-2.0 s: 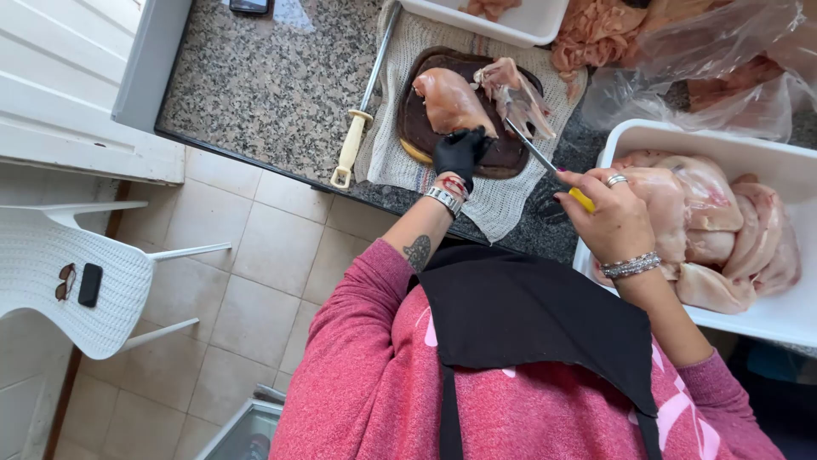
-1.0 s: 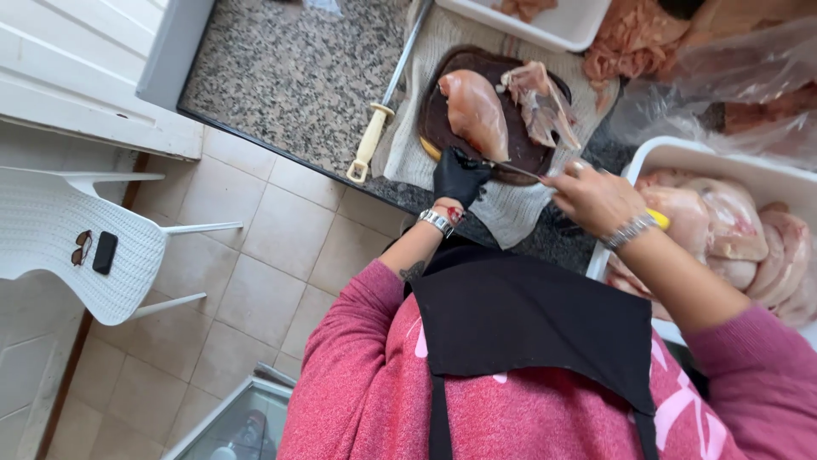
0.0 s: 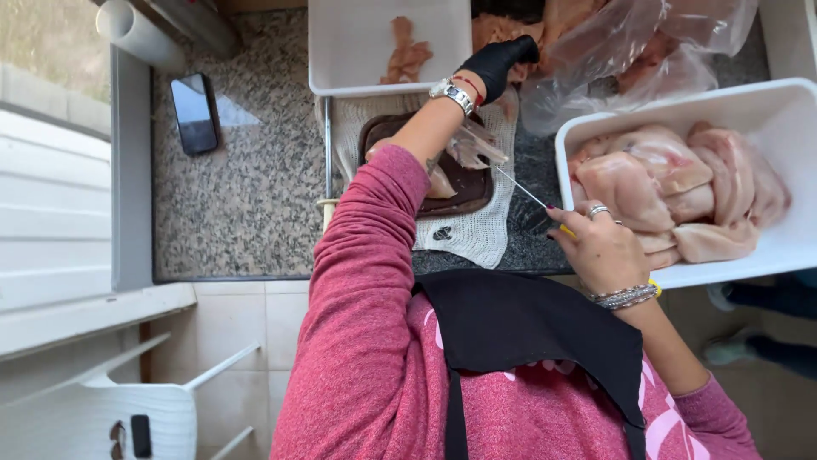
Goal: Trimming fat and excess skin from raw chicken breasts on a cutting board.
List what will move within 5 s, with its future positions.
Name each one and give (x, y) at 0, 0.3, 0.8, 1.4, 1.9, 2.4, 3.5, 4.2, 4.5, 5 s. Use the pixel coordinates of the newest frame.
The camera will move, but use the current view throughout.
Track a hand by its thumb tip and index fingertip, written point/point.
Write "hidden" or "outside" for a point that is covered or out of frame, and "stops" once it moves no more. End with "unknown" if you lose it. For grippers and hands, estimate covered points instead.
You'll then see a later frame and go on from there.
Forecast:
yellow-handled knife: (551, 213) (542, 211) (547, 211) (544, 220) (555, 221) (559, 227) (553, 236) (551, 228) (510, 219) (530, 223)
skinless chicken breast fillet: (437, 180) (437, 180) (437, 180) (437, 180) (437, 180) (437, 180) (437, 180) (437, 180) (406, 171) (429, 175)
left hand: (509, 72)/(533, 60) (515, 62)/(530, 40) (516, 60)/(542, 47) (509, 83)/(554, 41) (532, 61)/(548, 56) (549, 25)/(549, 39) (534, 56)/(537, 48) (413, 138)/(389, 131) (422, 170)/(395, 152) (445, 188)/(431, 155)
right hand: (556, 234)/(555, 212) (549, 233)/(547, 212) (552, 234)/(551, 211) (548, 242)/(549, 221) (557, 246)/(557, 222) (561, 251)/(561, 225) (556, 257)/(556, 235) (550, 248)/(550, 228) (514, 240)/(509, 220) (531, 241)/(526, 220)

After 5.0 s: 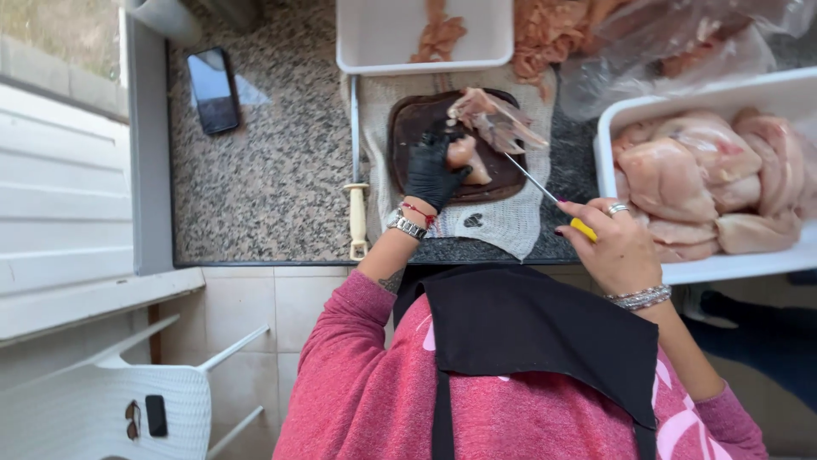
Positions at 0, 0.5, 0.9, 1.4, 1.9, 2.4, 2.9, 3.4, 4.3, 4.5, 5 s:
yellow-handled knife: (564, 211) (599, 236) (742, 311) (679, 242) (556, 185) (496, 144) (475, 152) (495, 193) (528, 178) (511, 179) (485, 156)
skinless chicken breast fillet: (465, 157) (636, 132) outside outside outside hidden hidden hidden hidden hidden hidden
chicken breast bone: (495, 120) (495, 120) (495, 120) (495, 120) (504, 111) (462, 86) (453, 95) (456, 114) (444, 126) (443, 129) (434, 121)
left hand: (471, 171)/(458, 136) (618, 151)/(610, 105) outside (570, 126)/(571, 115) (470, 126)/(468, 103) (453, 138)/(443, 121) (438, 132)/(436, 115) (431, 142)/(423, 133) (456, 119)/(445, 106) (461, 129)/(456, 105) (465, 118)/(454, 106)
right hand: (563, 229)/(560, 208) (588, 258)/(597, 237) (717, 315)/(763, 300) (661, 267)/(695, 239) (559, 216)/(558, 173) (509, 162)/(486, 134) (479, 163)/(471, 143) (507, 200)/(499, 189) (533, 201)/(541, 165) (516, 205)/(518, 168) (499, 181)/(489, 156)

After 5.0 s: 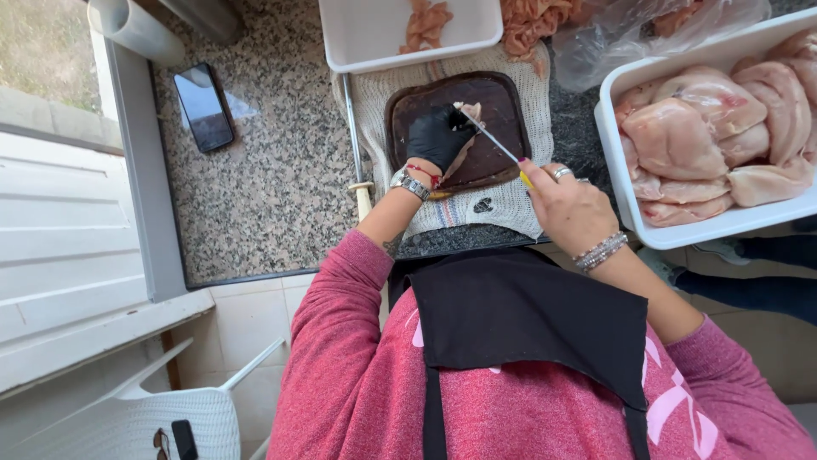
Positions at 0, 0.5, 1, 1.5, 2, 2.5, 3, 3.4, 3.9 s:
yellow-handled knife: (518, 164) (506, 146) (492, 131) (501, 145) (497, 153) (515, 179) (517, 133) (523, 156) (563, 178)
chicken breast bone: (462, 135) (463, 132) (459, 139) (457, 142) (453, 146) (437, 151) (452, 140) (449, 138) (462, 136)
small chicken meat scrap: hidden hidden hidden hidden hidden (459, 98) (465, 77) (471, 58) (467, 36)
left hand: (487, 123)/(473, 112) (478, 126)/(470, 120) (467, 131)/(457, 128) (468, 124)/(459, 122) (465, 120)/(450, 119) (461, 74)/(450, 65) (484, 87)/(473, 74) (463, 33)/(453, 28) (467, 129)/(465, 115)
right hand: (536, 188)/(523, 163) (527, 164)/(509, 144) (507, 148)/(493, 129) (515, 168)/(503, 140) (505, 172)/(497, 146) (529, 185)/(511, 168) (532, 150)/(517, 129) (534, 180)/(526, 146) (569, 205)/(574, 171)

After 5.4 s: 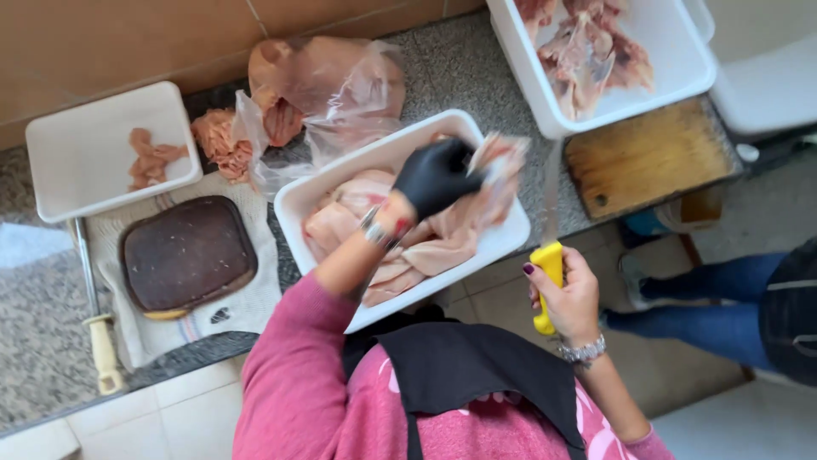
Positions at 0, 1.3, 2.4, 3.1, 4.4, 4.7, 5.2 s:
yellow-handled knife: (549, 249) (385, 215) (352, 124) (347, 134) (342, 189) (347, 188) (358, 192)
whole bone-in chicken breast: (272, 79) (272, 79) (272, 79) (295, 37) (322, 58) stops
clear plastic bag of chicken: (334, 102) (334, 102) (349, 75) (365, 77) (380, 76) stops
white tub of chicken fillets: (401, 220) (399, 194) (480, 185) stops
left hand: (485, 182)/(469, 158) (303, 254)/(282, 236) (305, 111)/(311, 105) (323, 58)/(335, 47) (353, 45)/(348, 63) (347, 85)/(337, 95) (337, 89)/(325, 91)
right hand: (529, 266)/(540, 252) (392, 237)/(388, 217) (358, 129)/(342, 124) (355, 144)/(344, 161) (341, 200)/(343, 195) (347, 199)/(348, 194) (361, 204)/(361, 197)

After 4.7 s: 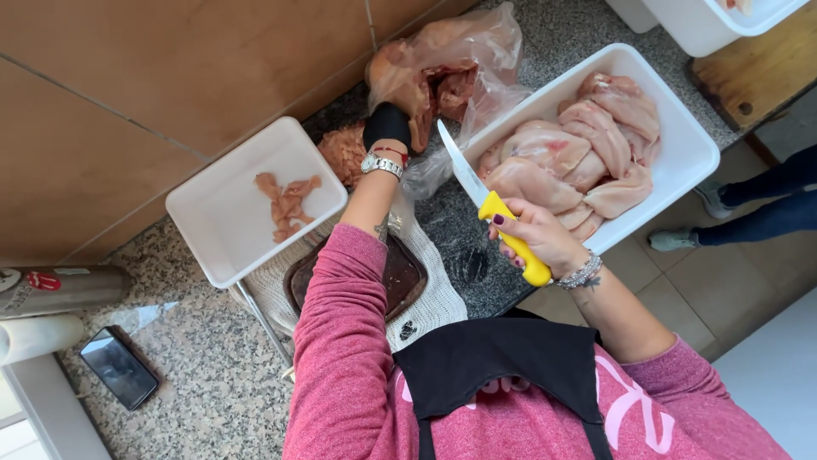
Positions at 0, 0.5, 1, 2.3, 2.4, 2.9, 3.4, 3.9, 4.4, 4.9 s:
yellow-handled knife: (490, 203) (500, 204) (508, 205) (447, 249) (440, 259) (424, 293) (425, 312) (417, 308) (413, 299) (429, 300)
whole bone-in chicken breast: (398, 80) (404, 82) (403, 85) (353, 268) (346, 278) (339, 282) (343, 280) (344, 287) (342, 299) (341, 276)
clear plastic bag of chicken: (460, 79) (463, 77) (459, 78) (450, 130) stops
left hand: (426, 98)/(414, 111) (423, 105)/(408, 111) (427, 95)/(434, 87) (341, 317)/(342, 313) (318, 339)/(323, 323) (333, 318)/(307, 296) (358, 325)/(364, 273) (369, 302)/(356, 262) (381, 313)/(346, 258) (369, 303)/(370, 273)
right hand: (497, 215)/(489, 209) (510, 216)/(501, 208) (517, 219)/(507, 210) (462, 268)/(447, 259) (454, 272)/(438, 270) (439, 285)/(425, 309) (435, 319)/(432, 325) (427, 323)/(422, 319) (426, 315)/(418, 307) (438, 309)/(433, 305)

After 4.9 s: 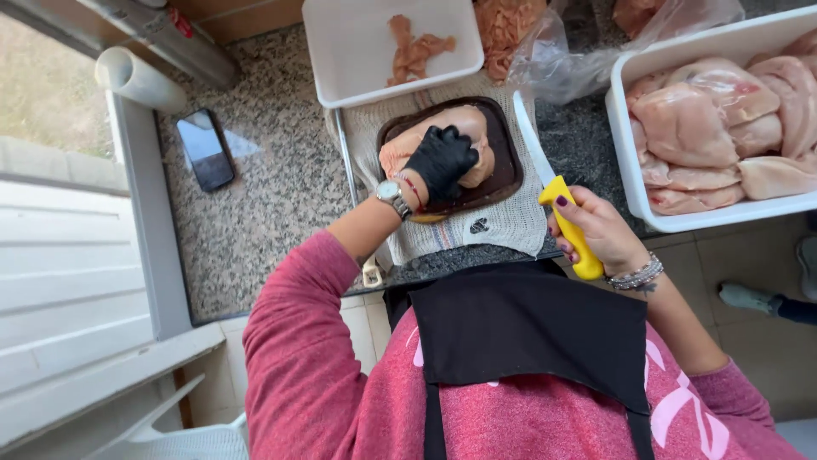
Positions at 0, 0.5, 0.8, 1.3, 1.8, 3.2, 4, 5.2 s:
yellow-handled knife: (553, 188) (577, 189) (569, 193) (514, 160) (494, 159) (572, 210) (571, 225) (586, 212)
whole bone-in chicken breast: (440, 148) (454, 156) (447, 157) (452, 180) (451, 179) (480, 143) (491, 141) (491, 173)
piece of chicken skin: hidden hidden hidden (446, 184) (445, 183) (446, 131) (477, 106) (545, 17)
left hand: (455, 186)/(470, 156) (513, 157)/(484, 117) (486, 162)/(469, 152) (457, 144)/(454, 143) (474, 144)/(471, 149) (465, 174)/(453, 159) (466, 113)/(466, 119) (500, 152)/(488, 168)
right hand: (563, 199)/(550, 197) (582, 196)/(574, 197) (575, 197)/(569, 202) (518, 168)/(527, 161) (493, 164)/(504, 159) (579, 199)/(586, 227) (583, 232)/(587, 234) (584, 217)/(589, 239)

